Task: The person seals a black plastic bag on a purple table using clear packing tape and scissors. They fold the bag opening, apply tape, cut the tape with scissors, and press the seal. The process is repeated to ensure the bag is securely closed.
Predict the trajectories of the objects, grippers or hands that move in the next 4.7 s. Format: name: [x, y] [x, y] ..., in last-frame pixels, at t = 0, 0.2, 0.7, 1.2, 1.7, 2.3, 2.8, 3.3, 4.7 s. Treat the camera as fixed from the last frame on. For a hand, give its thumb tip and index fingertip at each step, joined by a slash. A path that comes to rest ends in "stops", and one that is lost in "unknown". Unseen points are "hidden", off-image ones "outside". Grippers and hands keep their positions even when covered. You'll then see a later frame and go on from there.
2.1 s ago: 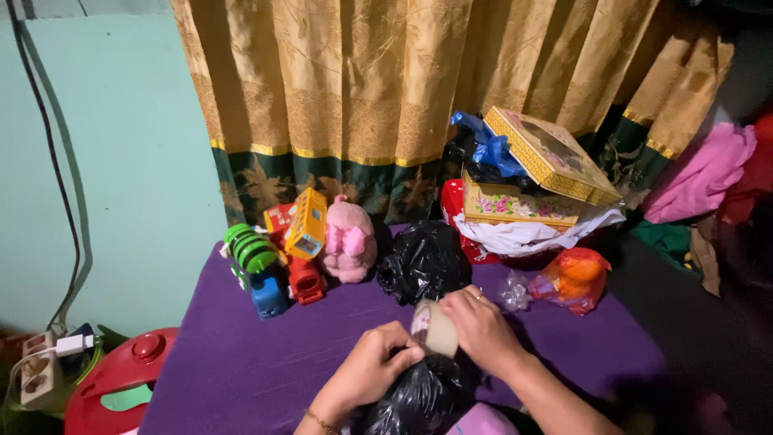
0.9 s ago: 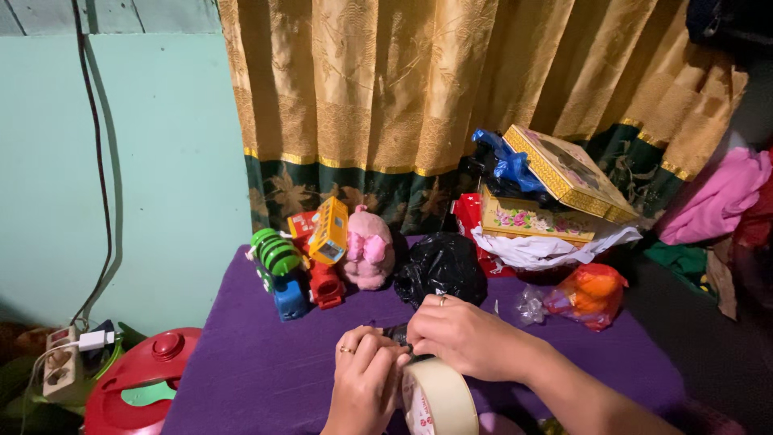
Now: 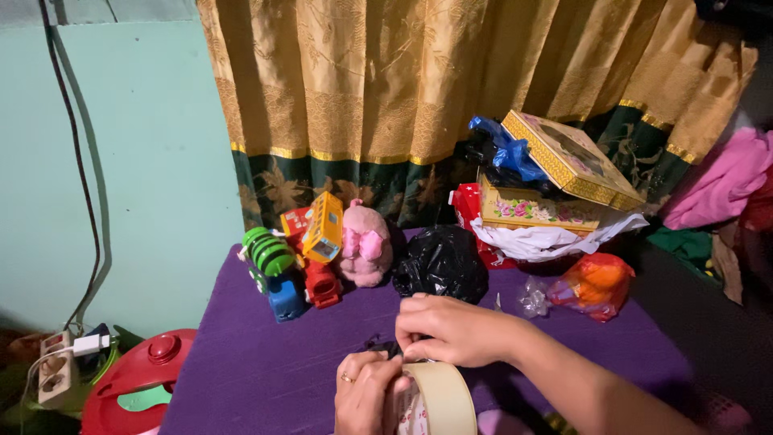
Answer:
roll of clear packing tape: [436, 404] [439, 396] [435, 393] [434, 383] [435, 395] [430, 409] [428, 423] [416, 416] [442, 401]
black plastic bag bundle: [389, 353] [397, 345] [399, 340] [411, 332] [414, 339] [413, 349] [408, 344] [406, 336] [416, 337]
left hand: [411, 373]/[399, 358] [415, 374]/[404, 350] [404, 359]/[396, 351] [397, 352]/[393, 346] [398, 353]/[394, 347] [397, 351]/[392, 346] [387, 337]/[383, 338] [393, 343]/[388, 322] [402, 316]/[397, 306]
right hand: [407, 360]/[413, 345] [407, 350]/[404, 325] [402, 341]/[407, 325] [443, 282]/[423, 281] [429, 420]/[432, 336] outside/[435, 359] outside/[419, 348] outside/[410, 342] [416, 338]/[413, 303]

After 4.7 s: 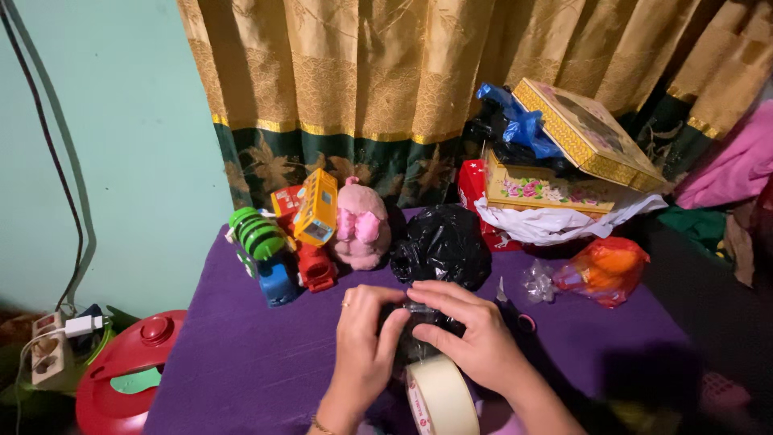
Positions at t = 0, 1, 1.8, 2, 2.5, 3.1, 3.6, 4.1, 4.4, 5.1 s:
roll of clear packing tape: [442, 400] [442, 400] [443, 403] [438, 402] [436, 412] [433, 411] [432, 412] [428, 415] [416, 414] [433, 407]
black and pink scissors: [507, 306] [507, 306] [507, 306] [507, 306] [507, 306] [502, 305] [510, 321] [443, 303] [436, 299] [439, 295]
left hand: [400, 308]/[395, 297] [382, 320]/[383, 299] [458, 406]/[402, 350] [450, 410]/[400, 355] [449, 413]/[412, 361] [441, 401]/[406, 357] [430, 401]/[407, 360] [429, 409]/[408, 365] [421, 422]/[398, 365] [447, 420]/[402, 364]
right hand: [416, 332]/[413, 293] [422, 330]/[418, 293] [423, 333]/[418, 295] [426, 333]/[419, 297] [424, 329]/[419, 293] [491, 323]/[520, 317] [515, 344]/[531, 327] [453, 329]/[440, 290] [438, 317]/[425, 283] [448, 312]/[430, 276]

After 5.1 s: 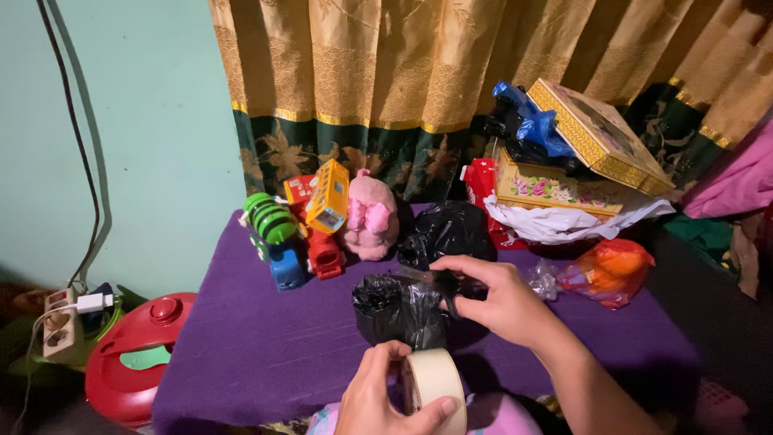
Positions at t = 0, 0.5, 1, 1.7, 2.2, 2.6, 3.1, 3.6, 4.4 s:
roll of clear packing tape: [432, 394] [431, 396] [432, 397] [426, 395] [425, 393] [426, 393] [424, 402] [425, 402] [395, 401]
black plastic bag bundle: [405, 309] [405, 309] [405, 309] [420, 310] [420, 307] [419, 307] [420, 313] stops
black and pink scissors: [443, 286] [496, 321] [490, 350] [477, 345] [468, 344] [462, 344] [476, 354] [507, 337] hidden
left hand: [446, 406]/[403, 352] [441, 401]/[407, 342] [439, 402]/[406, 338] [432, 401]/[369, 300] [435, 399]/[376, 305] [437, 398]/[379, 308] [437, 404]/[376, 313] [436, 405]/[375, 314] [404, 422]/[369, 344]
right hand: [452, 303]/[435, 268] [516, 365]/[481, 316] [516, 381]/[503, 367] [503, 372]/[485, 359] [491, 371]/[478, 358] [481, 372]/[473, 358] [509, 391]/[483, 363] [514, 324]/[504, 298] [434, 337]/[429, 274]

